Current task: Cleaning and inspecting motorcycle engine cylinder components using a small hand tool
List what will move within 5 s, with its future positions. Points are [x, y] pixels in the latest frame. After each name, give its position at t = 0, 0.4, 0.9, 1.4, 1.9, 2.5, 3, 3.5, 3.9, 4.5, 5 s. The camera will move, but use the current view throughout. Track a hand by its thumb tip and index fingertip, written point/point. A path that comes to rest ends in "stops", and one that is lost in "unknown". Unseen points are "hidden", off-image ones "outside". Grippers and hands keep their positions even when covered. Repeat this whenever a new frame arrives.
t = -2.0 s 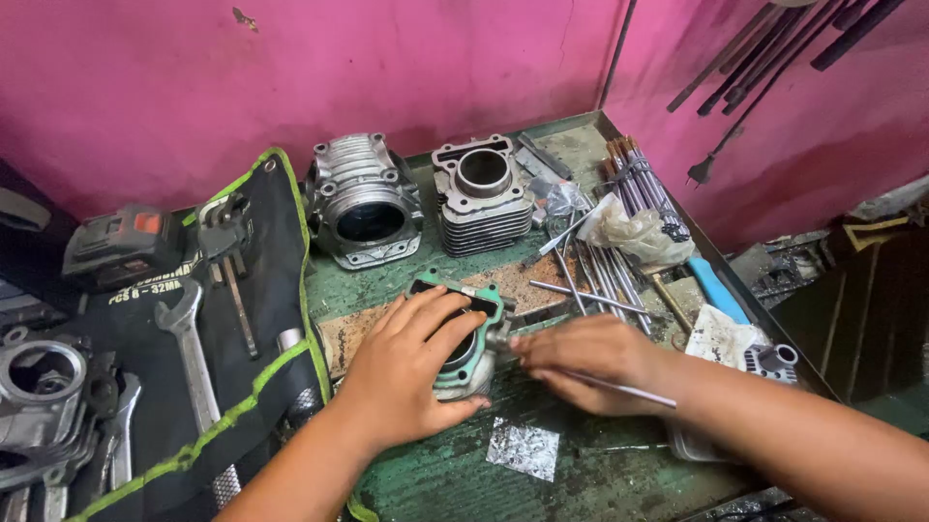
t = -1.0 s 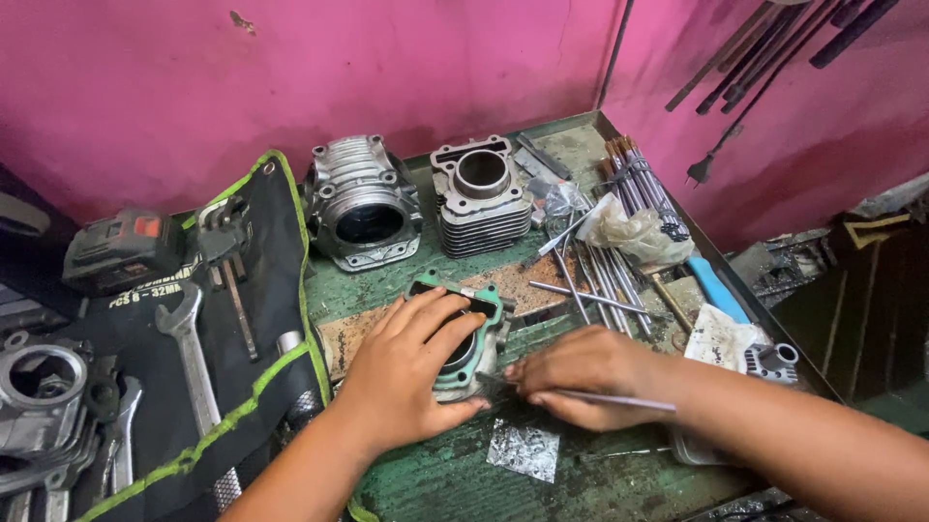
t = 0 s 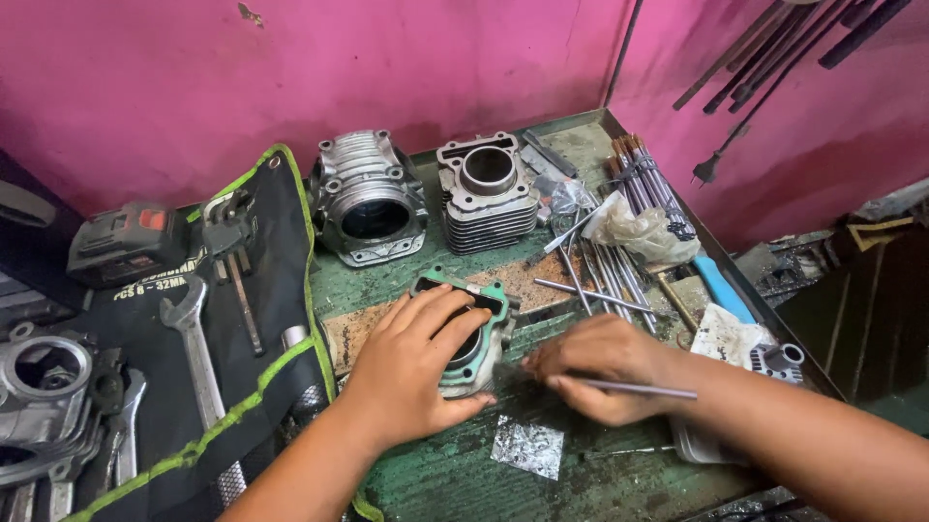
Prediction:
thin long-handled brush: [601, 384] [597, 360] [599, 367] [594, 335] [594, 345] [593, 358] [587, 370] [590, 379] [589, 394] stops
left hand: [489, 404]/[486, 314] [489, 403]/[486, 315] [489, 403]/[489, 315] [489, 402]/[488, 315] [490, 401]/[487, 316] [489, 401]/[486, 315] [496, 404]/[486, 315] [469, 362]/[484, 316] stops
right hand: [549, 380]/[539, 383] [546, 354]/[535, 355] [546, 363]/[544, 365] [550, 325]/[546, 329] [548, 342]/[547, 348] [544, 356]/[535, 354] [541, 367]/[531, 364] [540, 374]/[534, 381] [539, 396]/[539, 403] [537, 399]/[526, 400] [533, 391]/[526, 393]

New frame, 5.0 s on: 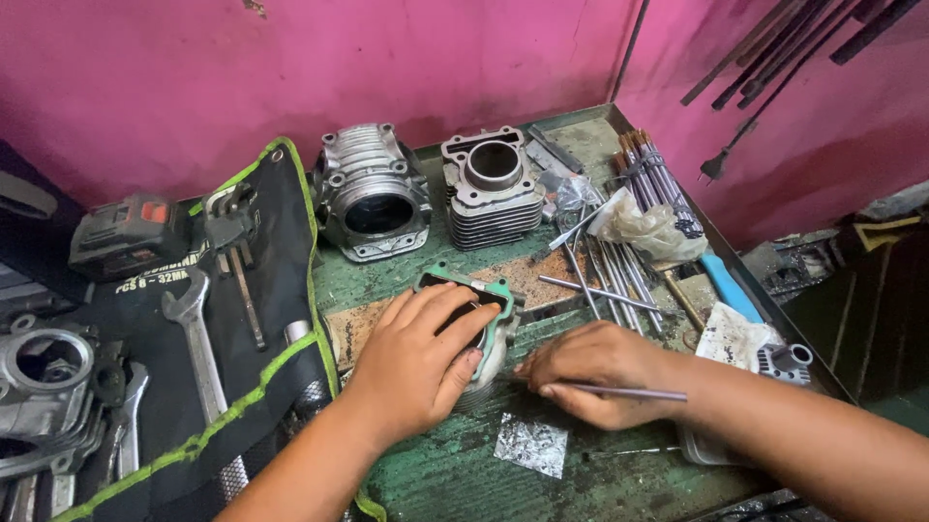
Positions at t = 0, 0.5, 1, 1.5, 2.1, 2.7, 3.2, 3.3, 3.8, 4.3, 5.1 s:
thin long-handled brush: [592, 389] [584, 401] [586, 392] [591, 398] [598, 377] [598, 379] [594, 389] [593, 383] [593, 413] [595, 395] [601, 384]
left hand: [477, 358]/[494, 312] [481, 353]/[496, 311] [480, 355]/[495, 314] [477, 349]/[494, 312] [481, 352]/[493, 313] [482, 353]/[494, 313] [479, 352]/[492, 313] [481, 350]/[494, 314] [492, 429]/[498, 312] [494, 403]/[496, 308] [494, 395]/[495, 310]
right hand: [539, 390]/[531, 392] [534, 414]/[518, 411] [535, 396]/[519, 398] [537, 414]/[519, 403] [542, 372]/[532, 375] [543, 371]/[538, 380] [539, 392]/[521, 382] [540, 388]/[521, 374] [536, 417]/[523, 405] [537, 395]/[527, 385] [545, 385]/[537, 388]

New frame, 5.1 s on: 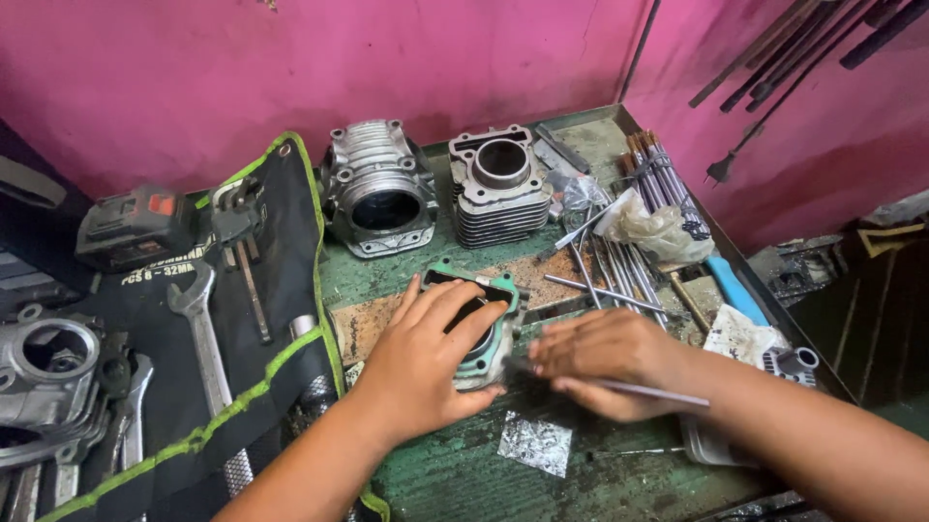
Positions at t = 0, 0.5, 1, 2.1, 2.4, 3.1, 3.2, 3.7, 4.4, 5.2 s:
thin long-handled brush: [608, 383] [608, 378] [605, 357] [610, 361] [611, 359] [616, 359] [609, 357] [598, 382] [601, 374] [600, 373]
left hand: [499, 392]/[502, 307] [494, 395]/[499, 317] stops
right hand: [552, 383]/[543, 386] [554, 378]/[538, 375] [550, 359]/[534, 349] [556, 371]/[540, 364] [559, 371]/[540, 364] [556, 360]/[539, 354] [551, 357]/[536, 346] [541, 385]/[528, 376] [544, 381]/[528, 371] [549, 389]/[530, 379]

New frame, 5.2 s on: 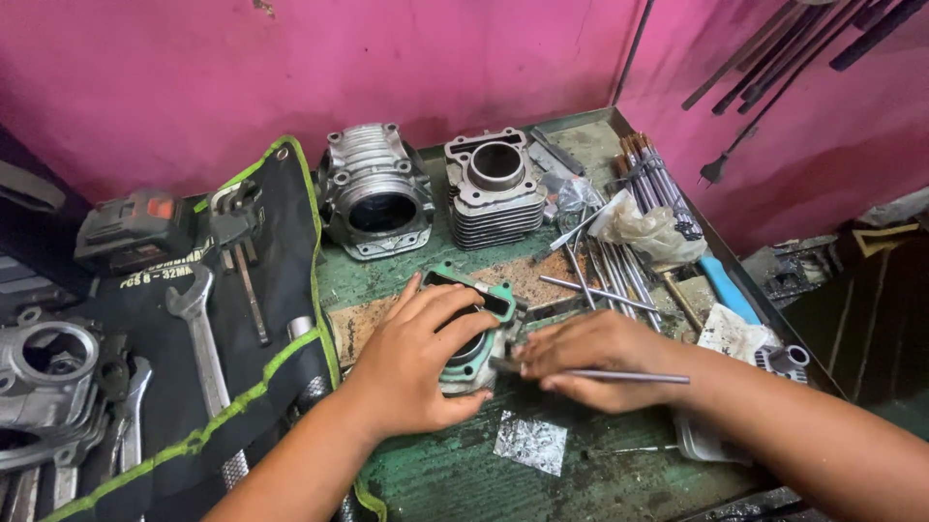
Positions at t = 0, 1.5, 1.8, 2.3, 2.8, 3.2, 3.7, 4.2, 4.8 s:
thin long-handled brush: [592, 373] [587, 384] [591, 371] [593, 381] [586, 399] [594, 374] [592, 389] [598, 428] [606, 398]
left hand: [488, 396]/[494, 325] [494, 404]/[493, 311] [494, 403]/[493, 313] [491, 403]/[493, 311] [473, 414]/[490, 320] [507, 407]/[482, 286] [475, 407]/[486, 298] [496, 405]/[484, 292] [499, 406]/[483, 291]
right hand: [542, 389]/[524, 379] [531, 386]/[513, 379] [534, 369]/[517, 364] [534, 385]/[517, 384] [529, 405]/[509, 400] [538, 370]/[521, 363] [539, 378]/[522, 374] [537, 409]/[522, 409] [549, 380]/[532, 386]

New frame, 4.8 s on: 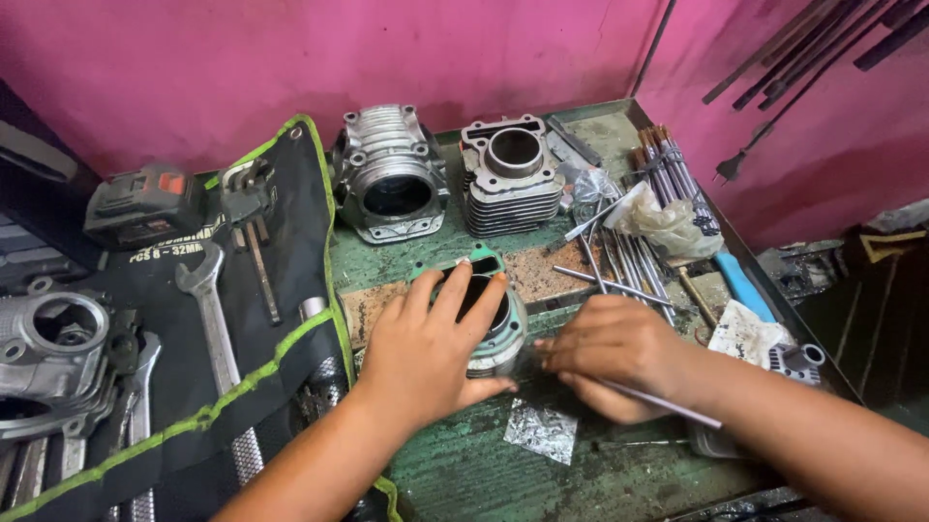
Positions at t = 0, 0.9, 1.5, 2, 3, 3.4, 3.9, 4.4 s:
thin long-handled brush: [623, 389] [616, 402] [639, 362] [630, 341] [614, 351] [613, 360] [618, 320] [627, 334]
left hand: [509, 394]/[499, 278] [499, 399]/[513, 291] [514, 362]/[485, 325] [521, 410]/[465, 318] [492, 378]/[497, 301] [487, 382]/[496, 304] [489, 382]/[498, 305] [476, 388]/[495, 313]
right hand: [565, 369]/[547, 374] [550, 398]/[534, 381] [574, 329]/[567, 328] [576, 317]/[569, 312] [556, 340]/[547, 328] [550, 342]/[541, 332] [557, 310]/[552, 306] [557, 319]/[568, 327]

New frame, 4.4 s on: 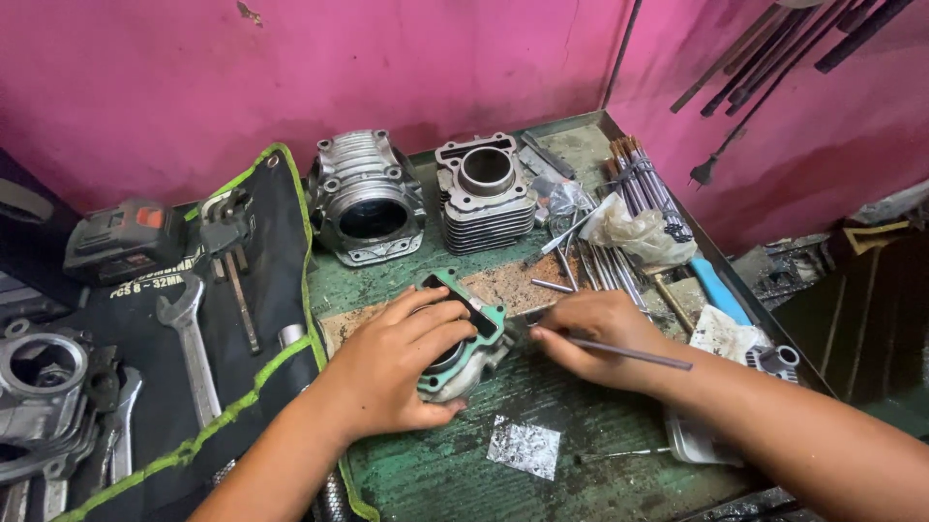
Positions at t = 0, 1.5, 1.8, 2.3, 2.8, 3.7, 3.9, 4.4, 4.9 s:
thin long-handled brush: [601, 347] [599, 343] [599, 347] [593, 368] [589, 385] [603, 390] [601, 394] [580, 396] [581, 412]
right hand: [532, 335]/[544, 342] [530, 343]/[516, 333] [528, 344]/[515, 331] [525, 352]/[507, 345] [517, 362]/[507, 352] [530, 374]/[526, 359] [517, 375]/[530, 364] [534, 380]/[515, 358] [543, 395]/[513, 378]

